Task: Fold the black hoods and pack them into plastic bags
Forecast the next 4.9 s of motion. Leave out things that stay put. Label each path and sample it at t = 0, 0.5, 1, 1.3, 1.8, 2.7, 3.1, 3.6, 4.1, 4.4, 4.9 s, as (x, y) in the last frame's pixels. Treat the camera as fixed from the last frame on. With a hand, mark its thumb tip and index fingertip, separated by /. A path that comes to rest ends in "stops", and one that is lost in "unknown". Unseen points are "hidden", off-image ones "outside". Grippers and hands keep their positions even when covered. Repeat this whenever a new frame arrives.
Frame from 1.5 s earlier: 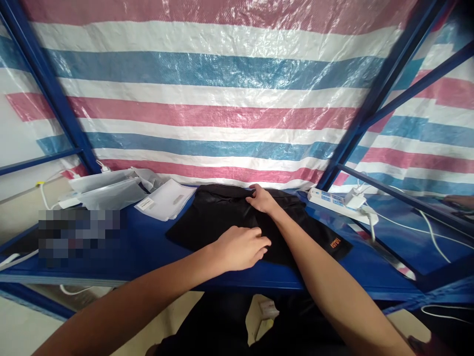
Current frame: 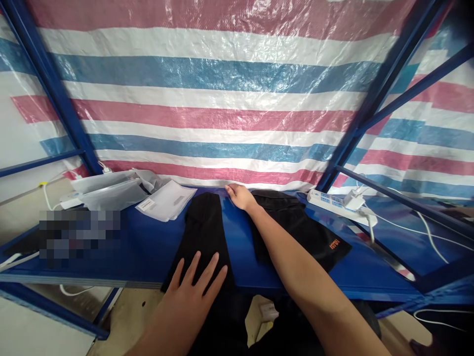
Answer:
black fabric hood: (203, 240) (201, 220) (207, 217) (209, 220) (204, 226) (213, 202) (216, 200) (216, 203) (213, 201) (214, 198) (211, 195)
left hand: (204, 304)/(230, 271) (206, 206)/(209, 193) (209, 204)/(209, 208) (213, 217)/(217, 204) (227, 260)/(222, 227) (213, 193)/(212, 186) (215, 201)/(215, 195) (216, 207)/(216, 191) (210, 203)/(218, 194) (215, 211)/(220, 206) (214, 209)/(214, 204)
right hand: (225, 186)/(224, 193) (234, 188)/(235, 191) (229, 184)/(227, 184) (198, 202)/(194, 197) (206, 202)/(204, 200) (233, 181)/(231, 183) (221, 196)/(219, 190) (228, 202)/(228, 193) (225, 207)/(222, 200) (226, 213)/(221, 208) (228, 207)/(219, 206)

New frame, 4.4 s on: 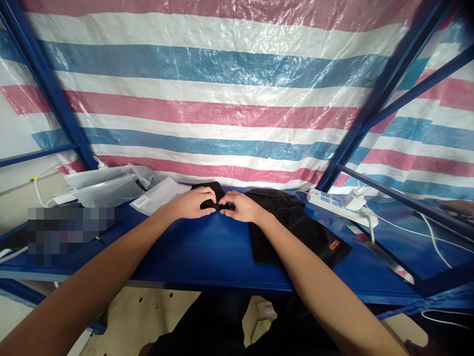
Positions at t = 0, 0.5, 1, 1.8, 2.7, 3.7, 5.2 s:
left hand: (212, 209)/(218, 204) (211, 207)/(211, 202) (216, 204)/(221, 193) (211, 196)/(220, 193) (217, 204)/(219, 209) (213, 194)/(218, 196) (213, 193)/(213, 197)
right hand: (223, 211)/(218, 206) (225, 205)/(216, 204) (232, 196)/(228, 193) (227, 201)/(223, 194) (223, 198)/(219, 199) (226, 198)/(218, 193) (222, 202)/(222, 196)

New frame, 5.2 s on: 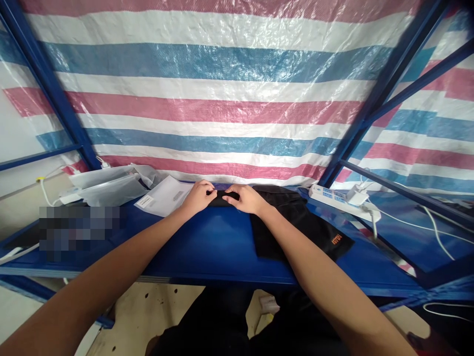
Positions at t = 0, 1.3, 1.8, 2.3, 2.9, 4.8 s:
black fabric hood: (221, 197) (223, 197) (221, 201) (224, 199) (221, 197) (231, 184)
frosted plastic bag: (164, 196) (164, 196) (164, 196) (164, 196) (164, 196) (173, 196)
left hand: (216, 191)/(216, 195) (217, 206)/(219, 198) (213, 212)/(216, 199) (218, 208)/(222, 194) (218, 208)/(221, 176) (183, 191)/(181, 192)
right hand: (225, 199)/(225, 194) (223, 201)/(222, 196) (224, 209)/(218, 195) (223, 207)/(222, 197) (219, 207)/(214, 191) (233, 190)/(236, 178)

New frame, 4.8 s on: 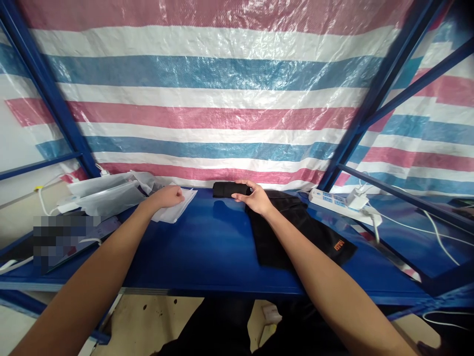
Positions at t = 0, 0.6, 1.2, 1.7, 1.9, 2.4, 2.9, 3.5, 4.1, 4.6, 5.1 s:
black fabric hood: (230, 190) (220, 188) (212, 198) (212, 196) (212, 194) (213, 197) (215, 197) (215, 194) (213, 199) stops
frosted plastic bag: (173, 204) (181, 198) (180, 201) (181, 200) (182, 200) (186, 200) (190, 202) (200, 202) (208, 201) (211, 200) (213, 198)
left hand: (183, 198)/(181, 199) (205, 200)/(201, 185) (208, 211)/(212, 192) (209, 213)/(218, 186) (198, 204)/(215, 180) (206, 207)/(217, 176) (210, 206)/(217, 186) (215, 203)/(217, 186) (211, 195)/(216, 193) (211, 196)/(217, 192) (213, 199)/(221, 191)
right hand: (232, 196)/(235, 184) (227, 195)/(229, 181) (227, 206)/(211, 207) (224, 206)/(209, 204) (225, 203)/(210, 200) (222, 207)/(208, 203) (219, 208)/(209, 193) (228, 197)/(221, 194) (219, 205)/(218, 196) (223, 203)/(223, 196) (221, 201)/(219, 193)

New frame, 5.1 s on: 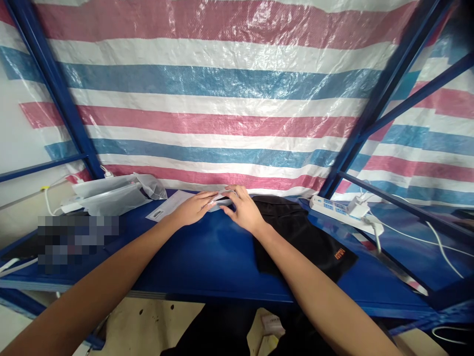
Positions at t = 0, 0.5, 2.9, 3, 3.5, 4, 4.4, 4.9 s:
black fabric hood with orange logo: (302, 236) (302, 236) (302, 236) (302, 236) (296, 235) (253, 233) (238, 233) (235, 226)
frosted plastic bag: (215, 203) (217, 205) (124, 180) stops
right hand: (222, 206)/(220, 197) (221, 205)/(216, 204) (165, 176)/(174, 174) (191, 184)/(197, 180) (242, 216)/(250, 204) (233, 202)/(231, 200) (241, 221)/(240, 223) (255, 196)/(258, 199)

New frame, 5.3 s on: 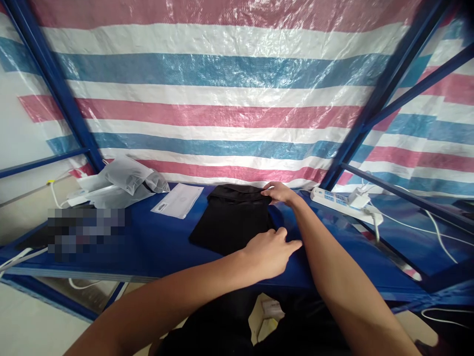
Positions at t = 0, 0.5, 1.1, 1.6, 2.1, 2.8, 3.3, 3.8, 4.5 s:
black fabric hood with orange logo: (233, 220) (230, 225) (225, 230) (226, 246) (235, 221) (234, 215) (235, 213) (235, 201) (232, 206)
left hand: (286, 254)/(299, 246) (217, 222)/(212, 232) (243, 296)/(247, 242) (224, 258)/(245, 257) (236, 206)/(241, 205) (242, 215)/(242, 200) (233, 230)/(240, 215) (226, 192)/(228, 187) (224, 198)/(224, 192)
right hand: (260, 193)/(262, 190) (221, 188)/(226, 182) (235, 190)/(235, 193) (251, 187)/(250, 188) (249, 190)/(249, 191) (232, 221)/(226, 193) (242, 224)/(237, 194) (257, 178)/(247, 183) (234, 207)/(233, 199)

